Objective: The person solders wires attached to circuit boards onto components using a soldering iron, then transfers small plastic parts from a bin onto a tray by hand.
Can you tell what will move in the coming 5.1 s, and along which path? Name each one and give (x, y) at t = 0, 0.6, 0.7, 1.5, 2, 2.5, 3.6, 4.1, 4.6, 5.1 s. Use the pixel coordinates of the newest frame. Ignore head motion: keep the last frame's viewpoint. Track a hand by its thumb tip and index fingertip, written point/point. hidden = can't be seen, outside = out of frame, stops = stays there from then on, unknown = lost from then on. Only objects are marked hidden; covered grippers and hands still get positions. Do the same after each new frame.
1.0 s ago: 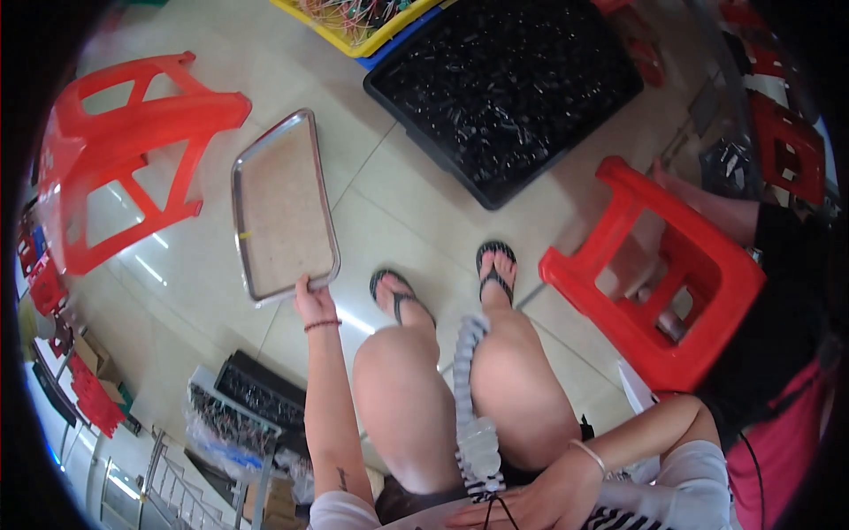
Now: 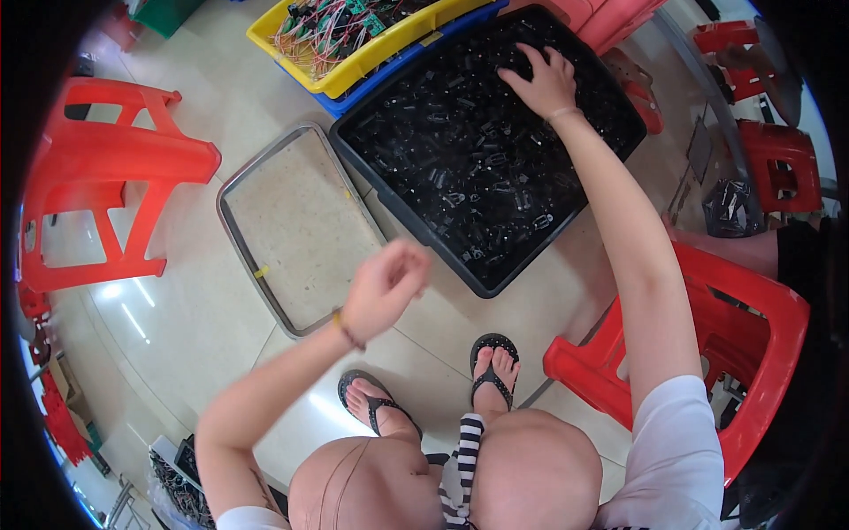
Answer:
handful of black plastic parts: hidden (465, 125) (465, 137) (312, 243) (302, 247) (302, 247) hidden hidden hidden hidden
left hand: (420, 272)/(425, 262) (488, 159)/(446, 101) (489, 161)/(453, 117) (318, 265)/(299, 233) (466, 245)/(484, 171) (485, 196)/(481, 138) (286, 200)/(276, 173) (459, 157)/(432, 90) (472, 184)/(449, 116) (459, 179)/(449, 125)
right hand: (503, 74)/(522, 42) (461, 128)/(466, 100) (460, 138)/(460, 114) (311, 250)/(308, 195) (527, 215)/(510, 139) (506, 187)/(490, 144) (389, 139)/(391, 97) (459, 140)/(466, 97) (464, 169)/(461, 110) (455, 166)/(456, 130)

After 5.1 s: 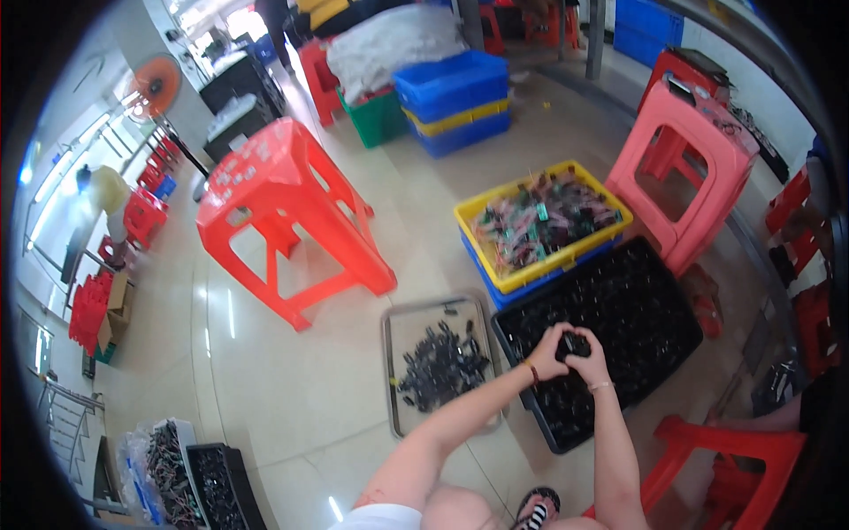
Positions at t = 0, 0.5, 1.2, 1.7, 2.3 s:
handful of black plastic parts: (573, 347) (485, 335) hidden hidden hidden
left hand: (568, 367)/(572, 327) (491, 361)/(481, 314) (525, 362)/(523, 337) (560, 396)/(575, 346) (570, 386)/(580, 350)
right hand: (567, 357)/(575, 331) (481, 349)/(488, 316) (582, 389)/(594, 338) (574, 399)/(585, 345) (571, 386)/(586, 352)

